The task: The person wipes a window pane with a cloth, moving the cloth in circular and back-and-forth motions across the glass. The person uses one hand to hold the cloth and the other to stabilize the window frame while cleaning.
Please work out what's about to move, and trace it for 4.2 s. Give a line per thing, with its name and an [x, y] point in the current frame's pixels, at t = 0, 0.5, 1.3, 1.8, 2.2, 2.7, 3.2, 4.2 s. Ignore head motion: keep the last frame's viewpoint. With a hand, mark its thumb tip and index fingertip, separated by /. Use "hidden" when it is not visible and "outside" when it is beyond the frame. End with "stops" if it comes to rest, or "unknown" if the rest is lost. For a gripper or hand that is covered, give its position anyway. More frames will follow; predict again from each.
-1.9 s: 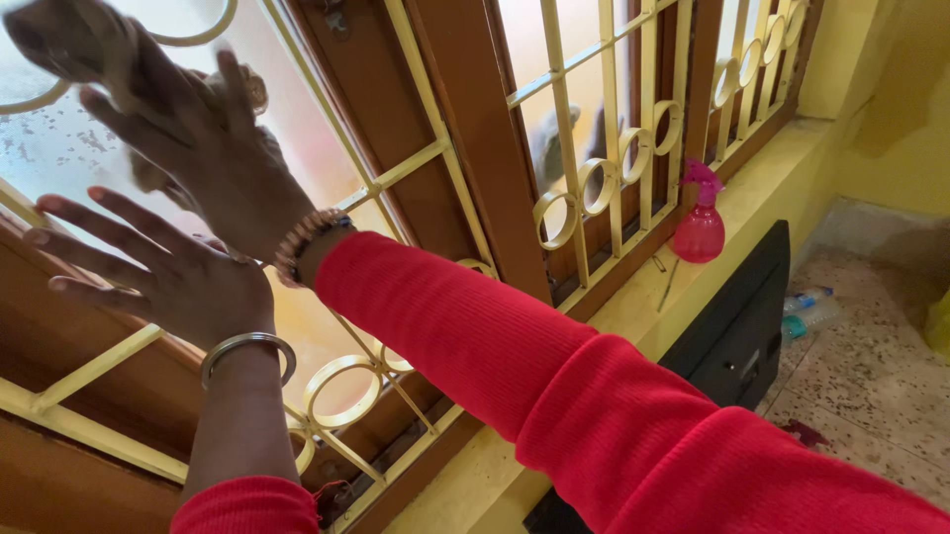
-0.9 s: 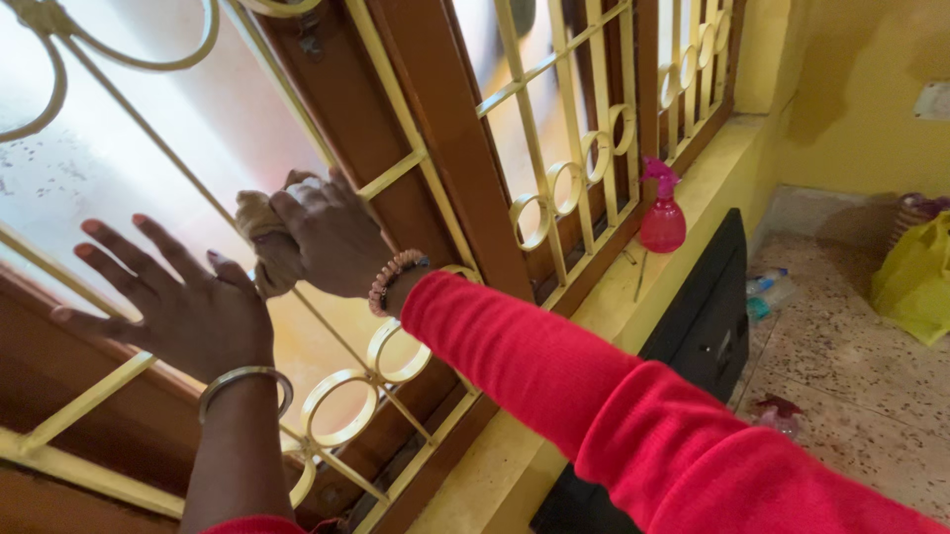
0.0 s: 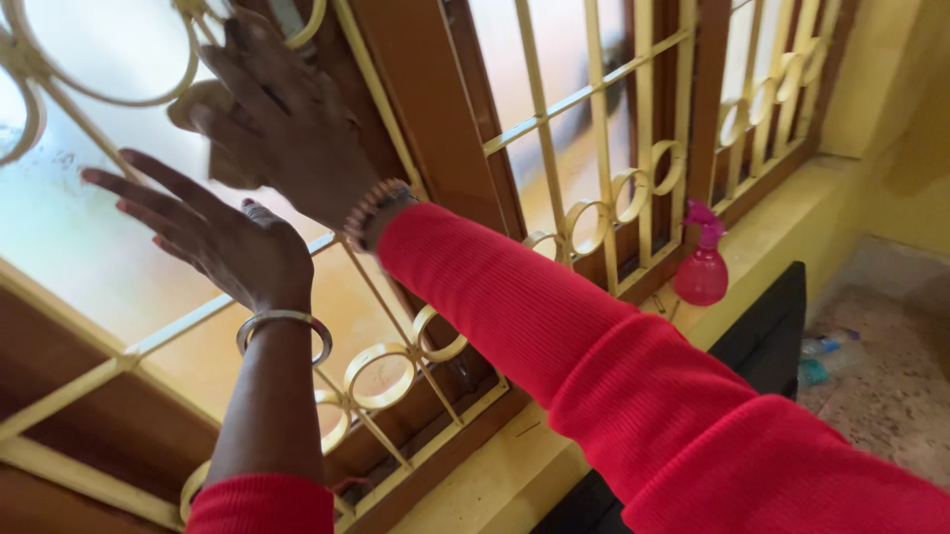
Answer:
brown cleaning cloth: [223, 126] [301, 204] [345, 223] [297, 86] [279, 54] [401, 202] [306, 38] [356, 57]
left hand: [246, 228]/[137, 162] [280, 223]/[193, 173] [255, 249]/[185, 197] [266, 256]/[190, 198] [269, 256]/[199, 209] [267, 256]/[212, 224] [282, 234]/[227, 196] [335, 219]/[277, 143]
right hand: [246, 144]/[207, 115] [344, 232]/[309, 227] [352, 274]/[304, 248] [349, 148]/[293, 113] [338, 143]/[287, 108] [436, 265]/[392, 238] [355, 69]/[303, 37] [392, 57]/[348, 20]

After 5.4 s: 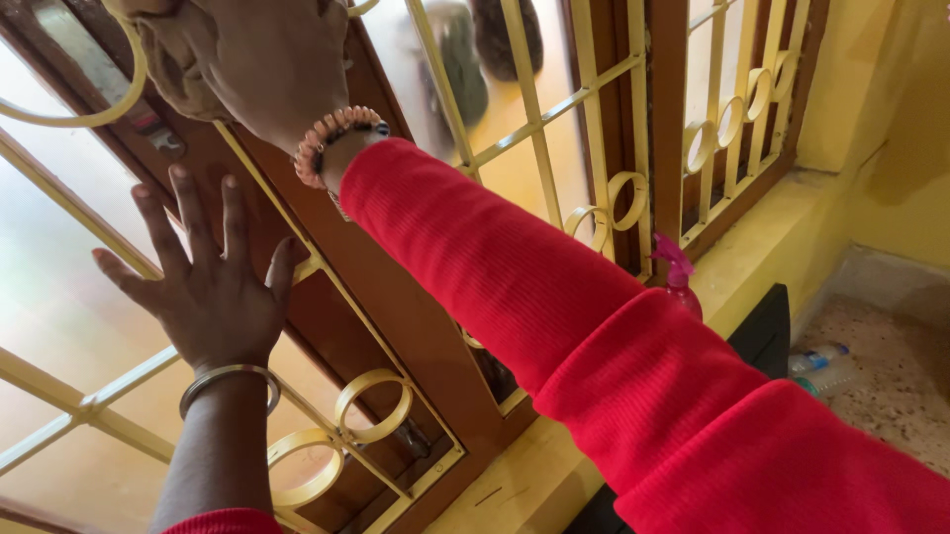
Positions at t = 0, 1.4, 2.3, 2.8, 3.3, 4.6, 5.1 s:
brown cleaning cloth: [178, 59] [188, 105] [176, 101] [334, 274] [147, 107] outside [90, 272]
left hand: [298, 237]/[228, 171] [282, 250]/[207, 190] [247, 263]/[171, 198] [194, 288]/[135, 206] [205, 282]/[157, 207] outside outside
right hand: [183, 21]/outside [207, 119]/[142, 34] [178, 113]/outside [339, 329]/[314, 273] [153, 184]/[56, 73] outside [133, 338]/[39, 294]

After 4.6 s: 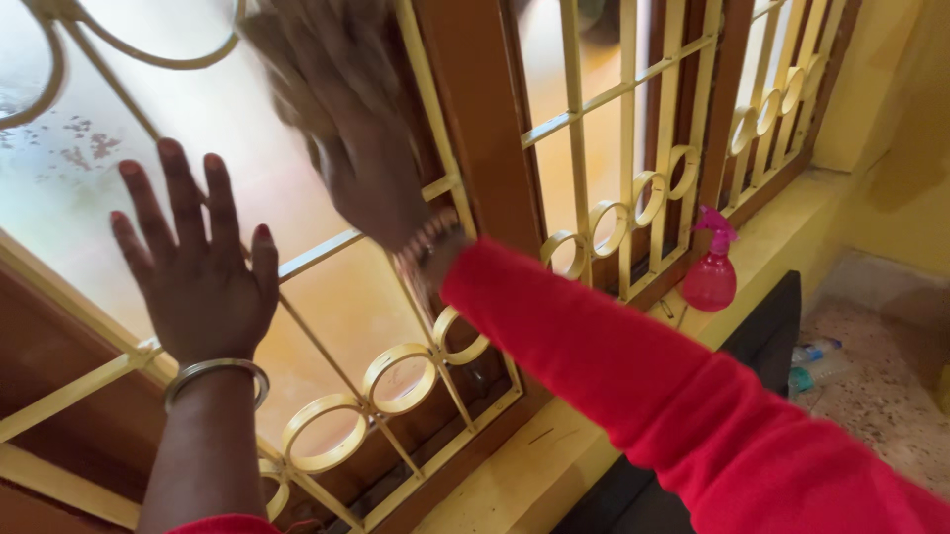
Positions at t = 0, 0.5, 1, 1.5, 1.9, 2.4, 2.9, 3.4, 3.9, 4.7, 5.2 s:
brown cleaning cloth: [304, 74] [328, 156] [303, 232] [286, 220] [320, 240] [175, 137] [317, 247] [306, 267] [317, 237] [330, 252] [327, 235]
left hand: [262, 224]/[212, 152] [260, 222]/[182, 153] [240, 213]/[181, 148] [159, 215]/[84, 161] [252, 228]/[217, 160] [223, 208]/[132, 158] [240, 249]/[147, 173] [244, 254]/[160, 187] [235, 258]/[152, 194] [230, 262]/[155, 185] [226, 268]/[155, 205]
right hand: [298, 100]/[298, 34] [344, 219]/[292, 168] [292, 301]/[263, 247] [269, 284]/[250, 221] [314, 325]/[266, 280] [135, 175]/[116, 94] [315, 316]/[282, 260] [279, 276]/[283, 250] [310, 266]/[288, 232] [304, 256]/[327, 257] [383, 261]/[334, 238]

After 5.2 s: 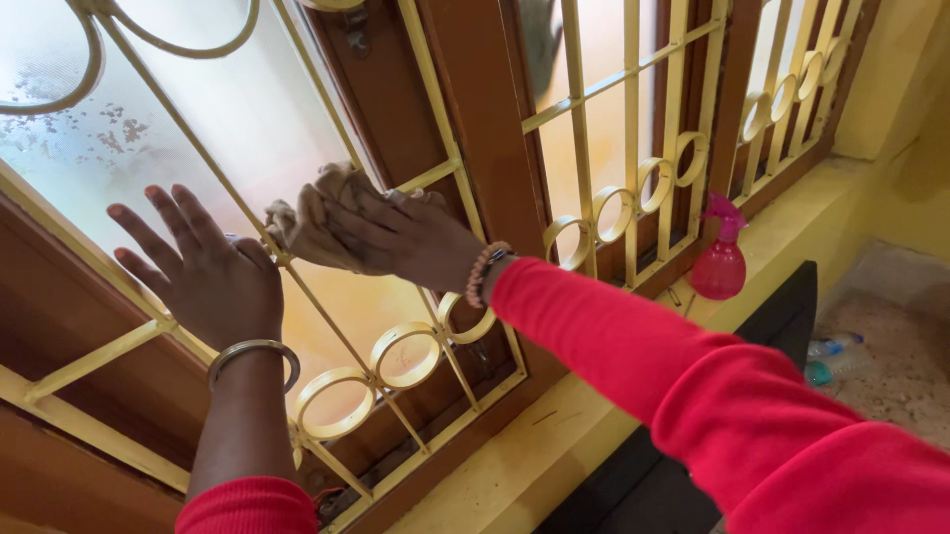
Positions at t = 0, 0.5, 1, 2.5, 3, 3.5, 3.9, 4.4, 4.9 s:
brown cleaning cloth: [327, 220] [264, 66] [334, 156] [363, 219] [306, 256] [284, 244] [174, 126] [243, 199] [277, 294]
left hand: [234, 249]/[170, 190] [244, 237]/[193, 205] [259, 236]/[223, 203] [296, 237]/[226, 209] [263, 239]/[201, 219] [263, 309]/[187, 250] [272, 311]/[176, 247] [271, 320]/[171, 255] [175, 271]/[78, 206]
right hand: [380, 246]/[332, 223] [276, 26]/outside [375, 186]/[322, 151] [390, 242]/[363, 220] [309, 252]/[291, 227] [294, 284]/[280, 213] [140, 174]/[176, 61] [265, 247]/[249, 172] [318, 336]/[266, 307]

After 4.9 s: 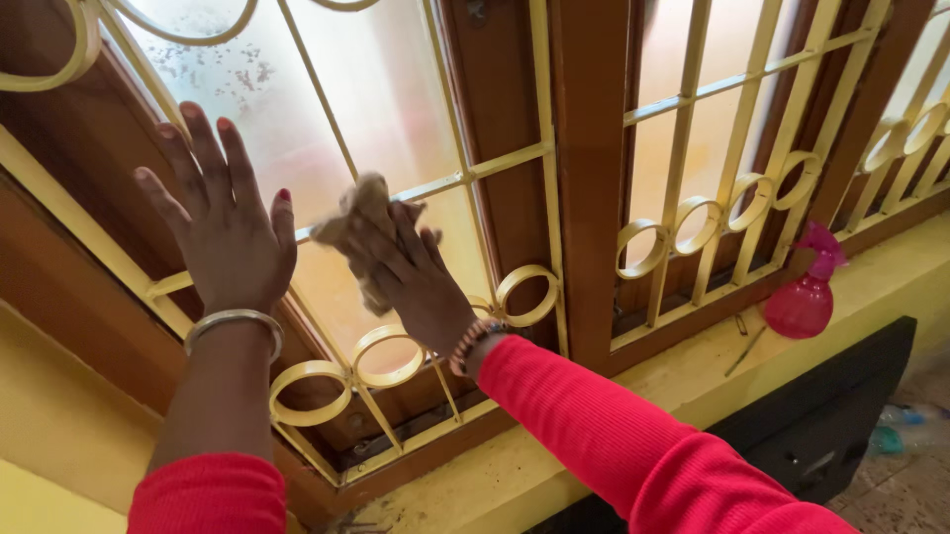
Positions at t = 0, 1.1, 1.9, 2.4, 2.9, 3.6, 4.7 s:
brown cleaning cloth: [364, 234] [280, 76] [141, 115] [240, 224] [287, 252] [221, 156] [175, 176]
left hand: [285, 195]/[221, 120] [291, 198]/[225, 138] [264, 249]/[202, 182] [256, 253]/[161, 195] [247, 263]/[166, 189] [279, 248]/[185, 191] [282, 284]/[197, 229]
right hand: [391, 281]/[353, 244] [302, 141]/[287, 60] [162, 60]/[229, 9] [258, 245]/[283, 146] [312, 293]/[279, 226] [270, 231]/[219, 154] [190, 238]/[232, 147]

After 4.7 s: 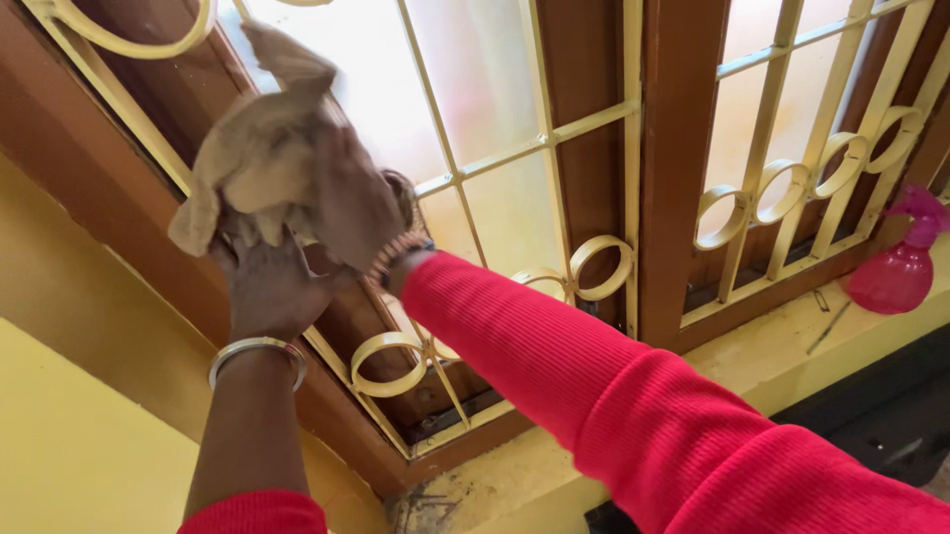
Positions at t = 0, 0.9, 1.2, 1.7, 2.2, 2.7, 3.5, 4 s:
brown cleaning cloth: [267, 156] [454, 94] [455, 158] [453, 120] [469, 164] [417, 109] [458, 188] [416, 134]
left hand: [361, 262]/[282, 209] [385, 87]/[263, 59] [405, 109]/[281, 77] [387, 148]/[280, 126] [452, 170]/[313, 133] [440, 203]/[321, 127] [440, 247]/[333, 145] [436, 263]/[327, 153]
right hand: [280, 216]/[317, 126] [402, 46]/[395, 16] [446, 198]/[433, 173] [446, 61]/[436, 7] [471, 200]/[462, 145] [414, 10]/[425, 7] [448, 186]/[453, 139] [399, 139]/[413, 79]

